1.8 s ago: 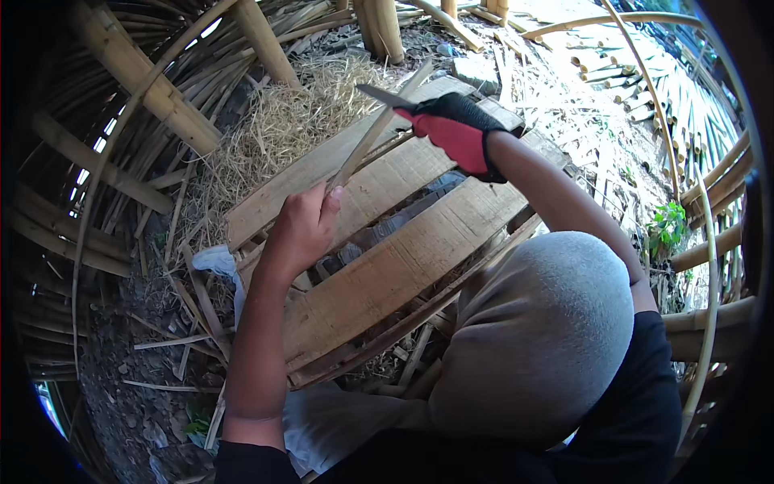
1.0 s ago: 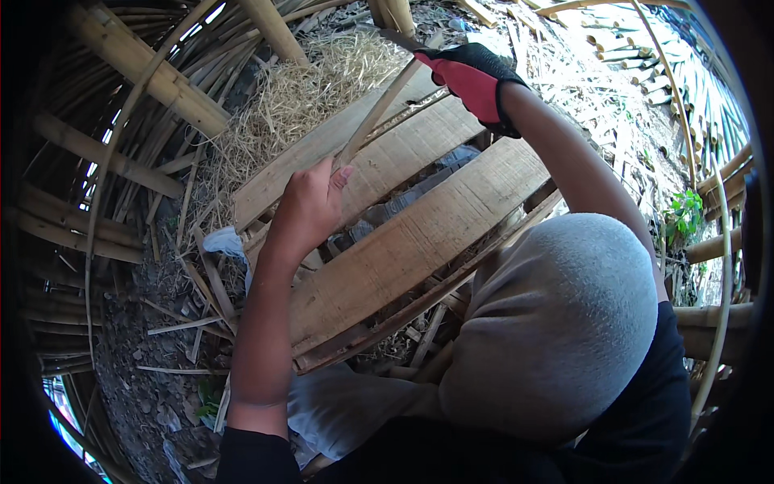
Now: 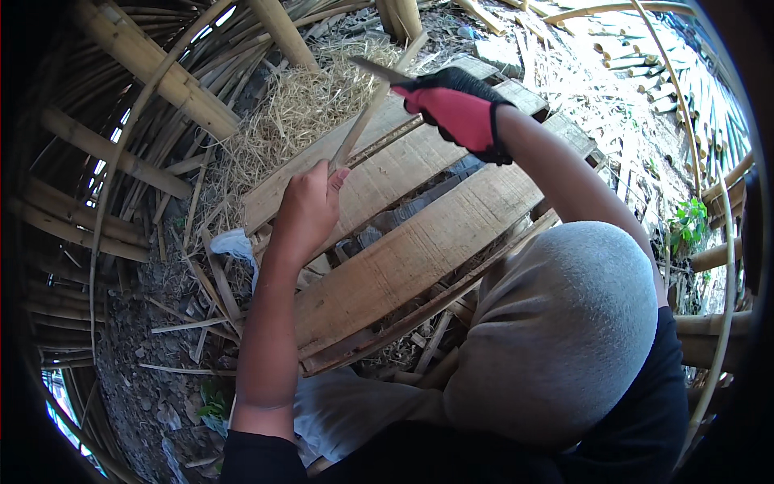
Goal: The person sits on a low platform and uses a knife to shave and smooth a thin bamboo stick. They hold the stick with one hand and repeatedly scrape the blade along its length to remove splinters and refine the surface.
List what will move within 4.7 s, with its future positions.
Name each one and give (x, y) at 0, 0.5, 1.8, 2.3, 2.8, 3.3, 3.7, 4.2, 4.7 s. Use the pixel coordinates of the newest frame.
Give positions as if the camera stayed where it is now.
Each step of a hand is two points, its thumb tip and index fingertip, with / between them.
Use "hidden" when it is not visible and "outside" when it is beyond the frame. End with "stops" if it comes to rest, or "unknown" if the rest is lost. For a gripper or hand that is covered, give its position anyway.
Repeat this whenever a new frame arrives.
thin bamboo stick: (342, 154) (346, 159) (351, 157) (372, 166) (379, 157) (372, 162) (368, 153) (368, 151) (359, 147)
pink-handled knife: (403, 81) (393, 110) (422, 39) (428, 44) (489, 46) (462, 73) (484, 47) (499, 36) (492, 29)
left hand: (347, 170)/(329, 185) (345, 170)/(331, 183) (358, 174)/(337, 190) (369, 181)/(346, 200) (367, 171)/(356, 189) (363, 176)/(349, 194) (360, 167)/(347, 190) (360, 162)/(345, 182) (352, 168)/(338, 181)
right hand: (403, 91)/(416, 112) (386, 119)/(405, 141) (414, 53)/(409, 60) (431, 55)/(439, 56) (496, 61)/(492, 74) (463, 84)/(470, 105) (485, 65)/(487, 80) (497, 49)/(497, 76) (488, 50)/(490, 76)

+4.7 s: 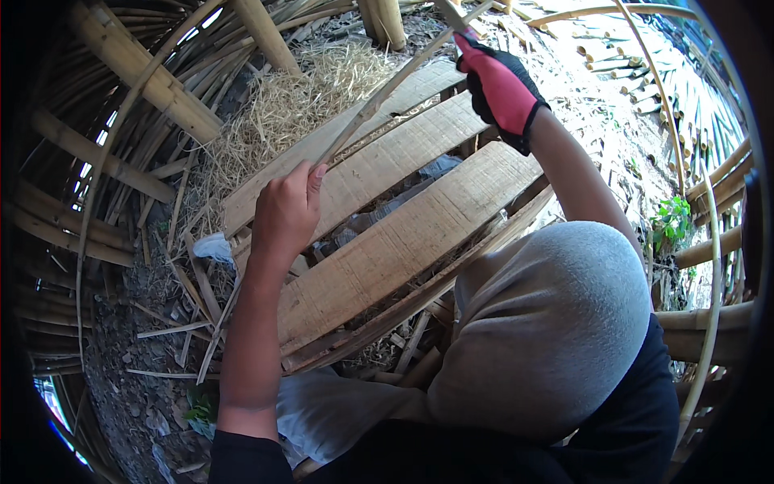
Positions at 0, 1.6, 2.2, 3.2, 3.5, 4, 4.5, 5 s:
thin bamboo stick: (331, 150) (313, 153) (327, 144) (318, 156) (313, 147) (320, 152) (311, 146) (314, 152)
pink-handled knife: (463, 30) (444, 40) (411, 73) (441, 35) (513, 3) (452, 41) (445, 18) (437, 36)
left hand: (325, 171)/(312, 184) (310, 168)/(297, 182) (314, 169)/(300, 182) (314, 170)/(302, 183) (302, 168)/(296, 173) (304, 169)/(296, 171) (298, 167)/(291, 166) (306, 172)/(295, 176)
right hand: (459, 51)/(462, 77) (439, 57)/(442, 85) (410, 100)/(422, 129) (442, 50)/(432, 72) (518, 7)/(500, 26) (446, 62)/(445, 84) (435, 43)/(433, 64) (443, 53)/(451, 59)

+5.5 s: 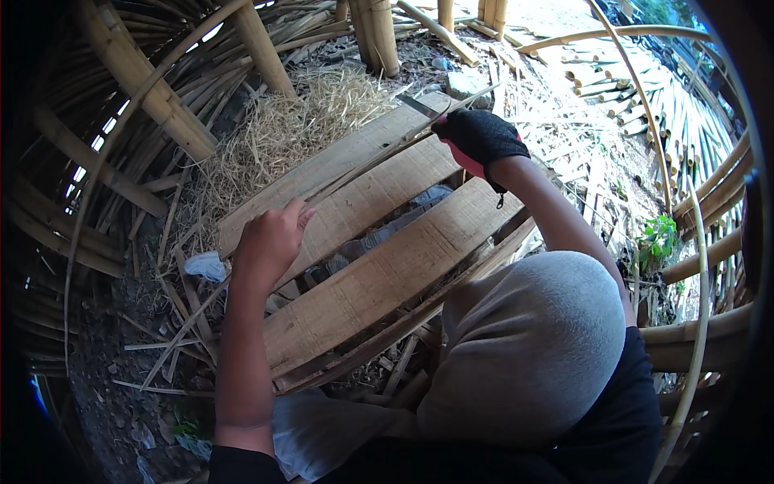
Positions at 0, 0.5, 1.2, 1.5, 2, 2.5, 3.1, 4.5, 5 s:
thin bamboo stick: (322, 194) (324, 205) (342, 230) (345, 252) (278, 260) (246, 271) (286, 293) (251, 293) (251, 297)
pink-handled knife: (437, 116) (434, 132) (441, 139) (447, 146) (386, 109) (259, 54) (230, 189) (219, 226) (225, 278)
left hand: (310, 212)/(297, 216) (313, 223)/(299, 232) (330, 243)/(320, 255) (334, 267)/(323, 275) (264, 315)/(270, 311) (249, 327)/(289, 340) (278, 346)/(312, 368) (241, 363)/(268, 390) (241, 360)/(268, 388)
right hand: (442, 127)/(453, 135) (454, 147)/(455, 148) (449, 148)/(449, 145) (447, 146)/(460, 157) (388, 124)/(406, 137) (258, 80)/(279, 99) (250, 215)/(238, 190) (218, 235)/(244, 232) (243, 297)/(257, 285)

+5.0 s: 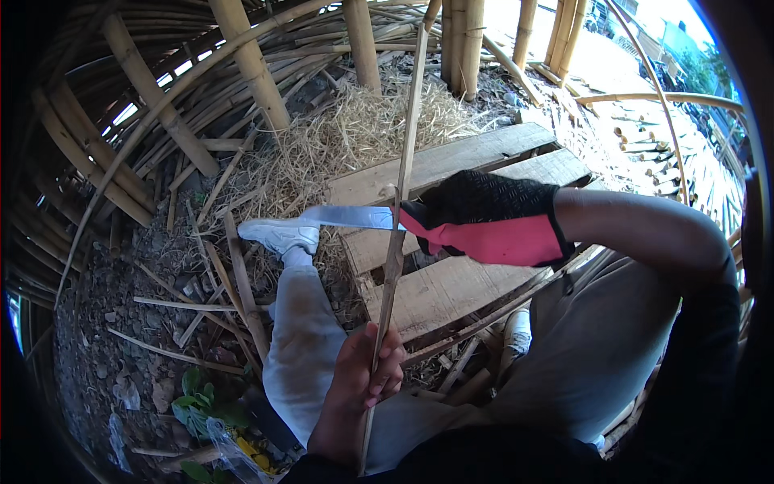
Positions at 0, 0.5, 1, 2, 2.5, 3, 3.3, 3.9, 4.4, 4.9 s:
thin bamboo stick: (394, 252) (390, 256) (370, 257) (392, 256) (406, 259) (383, 251) (384, 252) (386, 253) (387, 253) (376, 257)
pink-handled knife: (397, 218) (393, 208) (365, 191) (398, 213) (420, 218) (465, 90) (471, 175) (470, 192) (469, 203) (469, 203)
left hand: (359, 320)/(383, 356) (357, 318)/(383, 351) (343, 318)/(370, 350) (362, 312)/(389, 343) (376, 313)/(403, 341) (352, 317)/(381, 347) (351, 317)/(380, 347) unknown
right hand: (427, 238)/(427, 233) (423, 220)/(428, 221) (414, 190)/(414, 222) (403, 227)/(439, 213) (433, 237)/(451, 218) (455, 128)/(471, 146) (461, 177)/(488, 199) (460, 174)/(480, 196) (440, 119)/(450, 80) (398, 277)/(378, 218)

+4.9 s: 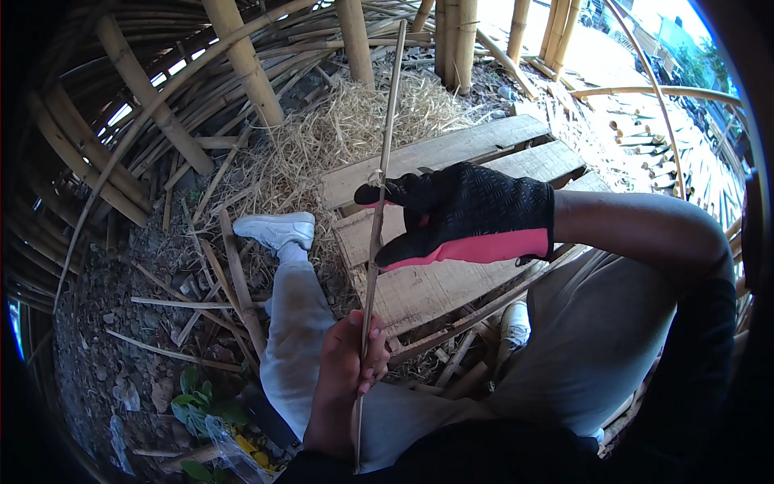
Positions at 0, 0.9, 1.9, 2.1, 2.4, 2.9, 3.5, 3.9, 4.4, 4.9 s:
left hand: (346, 307)/(374, 337) (349, 312)/(379, 345) (343, 309)/(373, 342) (345, 309)/(374, 343) (337, 311)/(363, 345) (347, 309)/(372, 344) (355, 315)/(384, 348) (354, 310)/(381, 343) (359, 311)/(385, 338) (353, 325)/(379, 341)
right hand: (394, 263)/(375, 205) (394, 300)/(368, 201) (344, 264)/(342, 239) (355, 277)/(349, 256) (346, 290)/(323, 232) (380, 291)/(339, 255) (372, 244)/(374, 213) (375, 165)/(343, 122) (430, 225)/(408, 203) (428, 251)/(422, 245)

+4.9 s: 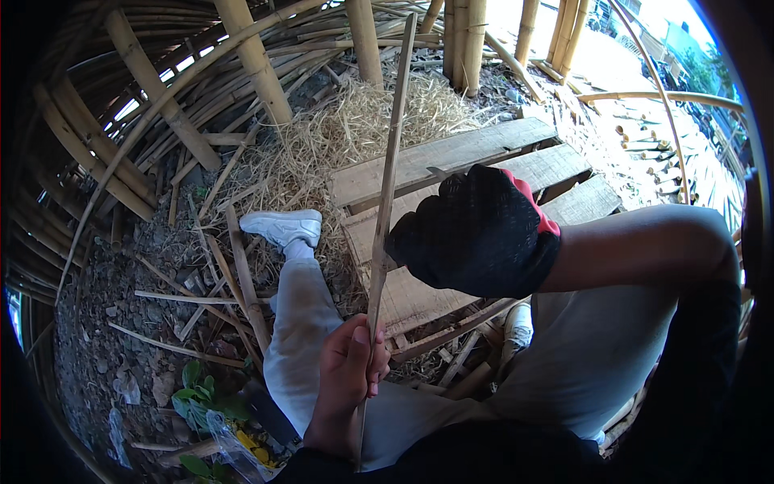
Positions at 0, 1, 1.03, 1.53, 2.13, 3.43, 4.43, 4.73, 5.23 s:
thin bamboo stick: (381, 244) (398, 240) (398, 240) (391, 243) (388, 249) (385, 243) (374, 246) (367, 248) (381, 241)
right hand: (431, 250)/(425, 244) (449, 209)/(422, 161) (448, 220)/(419, 170) (413, 246)/(419, 230) (396, 244)/(399, 230) (431, 250)/(432, 239) (451, 363)/(462, 346) (457, 237)/(466, 226) (442, 223)/(424, 252)

